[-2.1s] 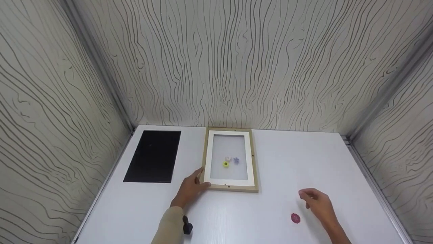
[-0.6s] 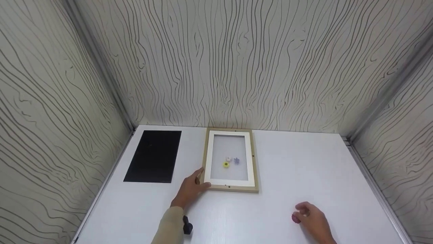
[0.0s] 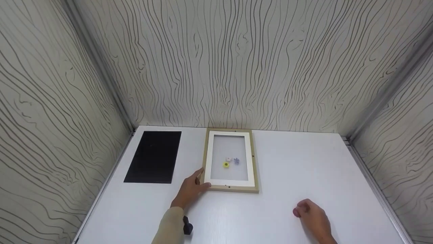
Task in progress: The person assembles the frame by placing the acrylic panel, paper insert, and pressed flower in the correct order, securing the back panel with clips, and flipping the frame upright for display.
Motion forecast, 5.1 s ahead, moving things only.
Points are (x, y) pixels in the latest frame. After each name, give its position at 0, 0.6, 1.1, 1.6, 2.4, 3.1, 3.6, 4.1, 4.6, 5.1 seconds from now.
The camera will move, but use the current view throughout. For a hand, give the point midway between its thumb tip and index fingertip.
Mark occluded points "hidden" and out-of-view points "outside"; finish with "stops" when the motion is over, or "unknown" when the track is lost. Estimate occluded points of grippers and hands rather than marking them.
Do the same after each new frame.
red pressed flower: (297, 212) (297, 211) (298, 211) (298, 210) (299, 210) (300, 207) (297, 201) (290, 191) (284, 180) (280, 174)
right hand: (302, 214) (303, 213) (306, 210) (303, 212) (304, 213) (304, 209) (302, 203) (295, 195) (290, 185) (286, 179)

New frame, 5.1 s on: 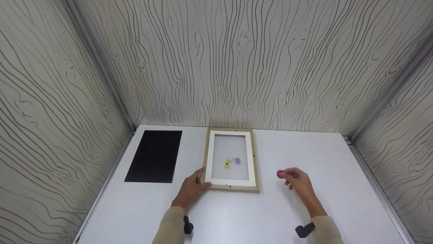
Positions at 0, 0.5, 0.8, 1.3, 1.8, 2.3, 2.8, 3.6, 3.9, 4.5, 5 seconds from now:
red pressed flower: (281, 174) (274, 168) (270, 166) (266, 164) (261, 162) (255, 159) (249, 155) (245, 152) (243, 151) (238, 149) (238, 150)
right hand: (287, 178) (281, 172) (277, 170) (272, 168) (268, 167) (261, 164) (256, 160) (251, 157) (249, 157) (245, 156) (243, 157)

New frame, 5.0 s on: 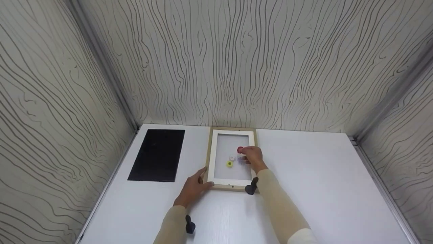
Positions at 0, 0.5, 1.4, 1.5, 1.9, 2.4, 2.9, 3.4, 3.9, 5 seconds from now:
wooden picture frame with white mat: (233, 159) (233, 159) (233, 159) (233, 159) (233, 159) (233, 159) (233, 159) (234, 159) (239, 163) (247, 169)
left hand: (215, 180) (215, 180) (215, 180) (215, 181) (215, 180) (215, 181) (213, 181) (215, 183) (220, 188) (224, 193)
right hand: (246, 156) (246, 158) (249, 160) (250, 159) (254, 159) (262, 167) (265, 174) (265, 182) (270, 186) (280, 194)

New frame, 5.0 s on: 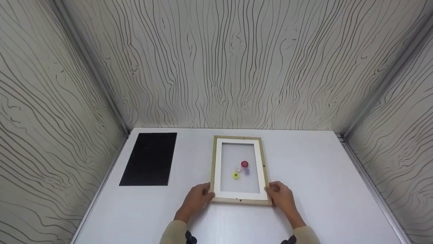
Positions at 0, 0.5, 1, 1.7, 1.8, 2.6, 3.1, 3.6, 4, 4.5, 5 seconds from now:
black back panel: (150, 159) (150, 159) (150, 159) (150, 159) (149, 158) (153, 158) (154, 159) (156, 159) (156, 159) (158, 155) (160, 155)
left hand: (218, 194) (205, 189) (170, 178) (138, 184) (138, 185) (143, 187) (141, 188) (138, 187) (138, 182) (142, 174) (144, 172)

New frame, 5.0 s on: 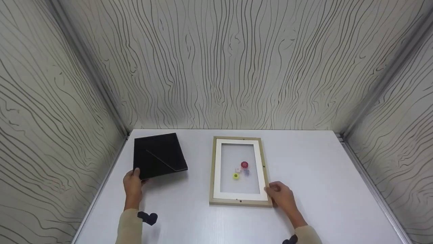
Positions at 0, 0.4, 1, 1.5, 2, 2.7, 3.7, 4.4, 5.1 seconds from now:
black back panel: (159, 156) (160, 153) (164, 150) (169, 146) (175, 145) (188, 145) (210, 147) (225, 151) (230, 156)
left hand: (143, 174) (144, 172) (147, 169) (151, 166) (157, 164) (169, 162) (191, 164) (205, 168) (212, 172)
right hand: (272, 192) (272, 193) (275, 191) (275, 186) (270, 185) (260, 182) (256, 176) (258, 169) (257, 174)

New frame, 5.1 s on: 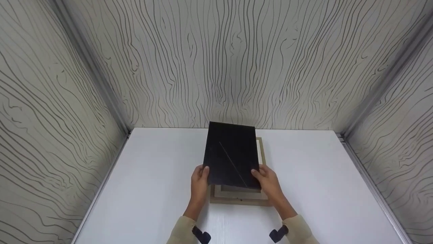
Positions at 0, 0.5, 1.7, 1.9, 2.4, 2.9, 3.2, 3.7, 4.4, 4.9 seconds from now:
black back panel: (231, 155) (236, 157) (241, 164) (241, 164) (241, 165) stops
left hand: (213, 171) (219, 175) (225, 185) (225, 185) (225, 186) (223, 186) (223, 187) stops
right hand: (257, 173) (262, 174) (269, 179) (269, 180) (269, 180) (269, 181) stops

